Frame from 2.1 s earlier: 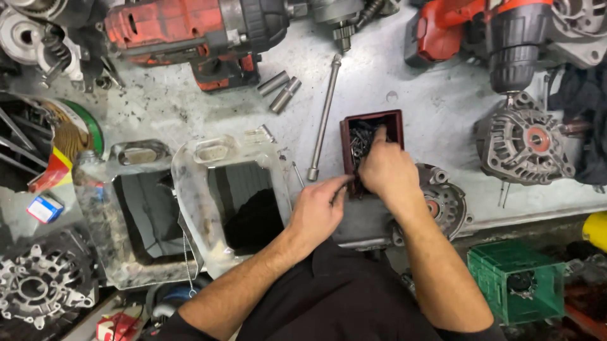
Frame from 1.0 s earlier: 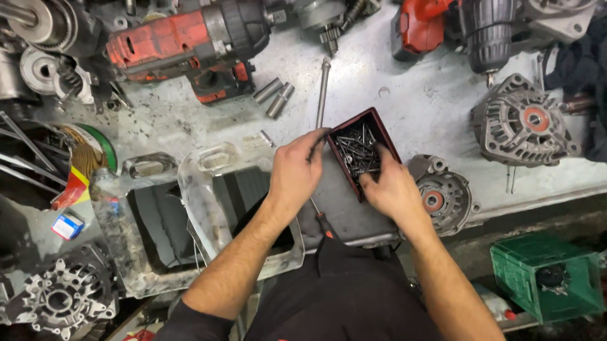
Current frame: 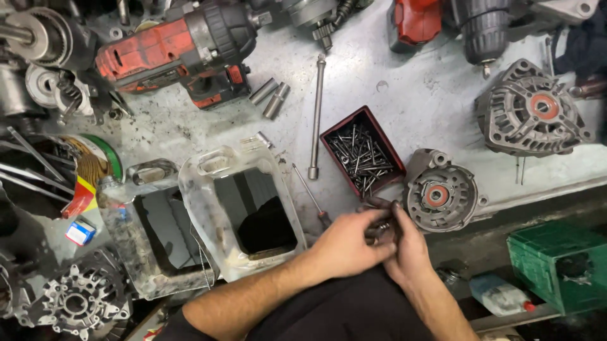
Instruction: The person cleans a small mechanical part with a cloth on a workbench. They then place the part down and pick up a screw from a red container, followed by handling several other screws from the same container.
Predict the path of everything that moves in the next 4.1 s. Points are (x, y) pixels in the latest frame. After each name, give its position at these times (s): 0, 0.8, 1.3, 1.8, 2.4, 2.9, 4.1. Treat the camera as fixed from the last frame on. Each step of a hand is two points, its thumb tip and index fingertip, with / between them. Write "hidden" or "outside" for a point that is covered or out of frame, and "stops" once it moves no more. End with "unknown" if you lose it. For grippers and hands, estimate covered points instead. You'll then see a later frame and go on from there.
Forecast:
small bunch of metal screws: (381, 230) (394, 242) (394, 242) (396, 245) (399, 248) (424, 243) (409, 251)
left hand: (390, 242)/(390, 214) (371, 190)/(359, 162) (365, 188)/(357, 160) (354, 157)/(355, 145) (354, 145)/(349, 144) (375, 202)/(380, 205) (348, 148)/(349, 130)
right hand: (397, 207)/(373, 202) (400, 221)/(389, 226) (398, 223)/(388, 227) (400, 224)/(394, 228) (404, 228)/(397, 232) (404, 236)/(405, 229) (415, 234)/(405, 235)

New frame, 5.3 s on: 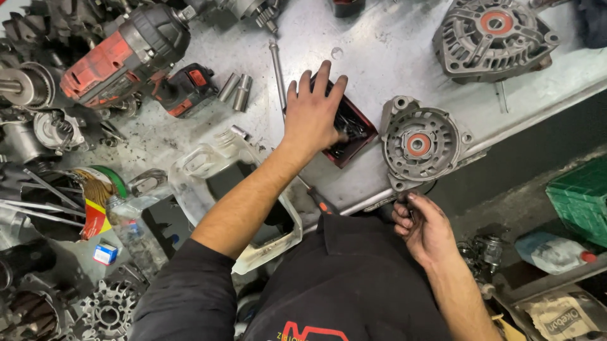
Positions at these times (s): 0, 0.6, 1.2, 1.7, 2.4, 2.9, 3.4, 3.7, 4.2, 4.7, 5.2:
small bunch of metal screws: (413, 214) (410, 214) (401, 204) (401, 200) (389, 203) (391, 208) (396, 212) stops
short metal screw: hidden hidden (374, 187) (390, 196) (382, 198) hidden hidden hidden hidden hidden hidden
left hand: (341, 146)/(343, 79) (337, 138)/(335, 139) (378, 180)/(370, 189) (390, 187)/(381, 194) (379, 188)/(369, 193) (329, 128)/(313, 94) (327, 135)/(333, 77) (325, 133)/(331, 79) (334, 125)/(330, 95) (331, 122)/(338, 95) (336, 128)/(347, 88)
right hand: (415, 198)/(404, 201) (411, 199)/(403, 201) (461, 179)/(393, 171) (461, 179)/(394, 167) (428, 177)/(383, 173) (411, 186)/(389, 188) (409, 191)/(396, 196) stops

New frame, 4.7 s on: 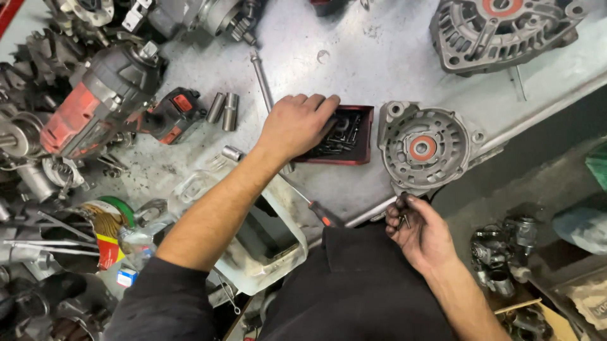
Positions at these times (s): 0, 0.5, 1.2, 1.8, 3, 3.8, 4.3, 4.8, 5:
left hand: (329, 131)/(333, 102) (335, 138)/(341, 95) (347, 136)/(355, 128) (316, 144)/(327, 103) (334, 127)/(347, 120) (336, 134)/(348, 97) (296, 148)/(312, 83) (300, 131)/(322, 89) (312, 122)/(298, 98)

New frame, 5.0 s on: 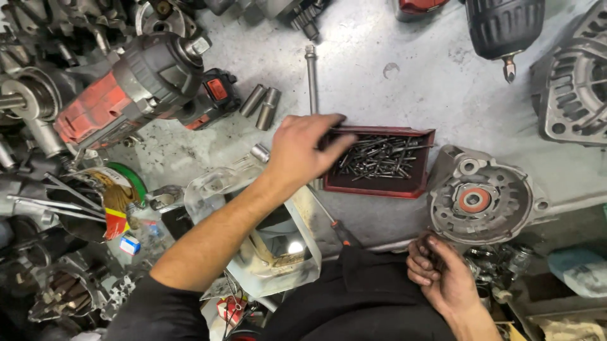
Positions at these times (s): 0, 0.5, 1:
left hand: (352, 150)/(342, 120) (343, 162)/(345, 115) (404, 224)/(400, 212)
right hand: (431, 240)/(430, 254) (434, 238)/(430, 252) (445, 184)/(430, 185)

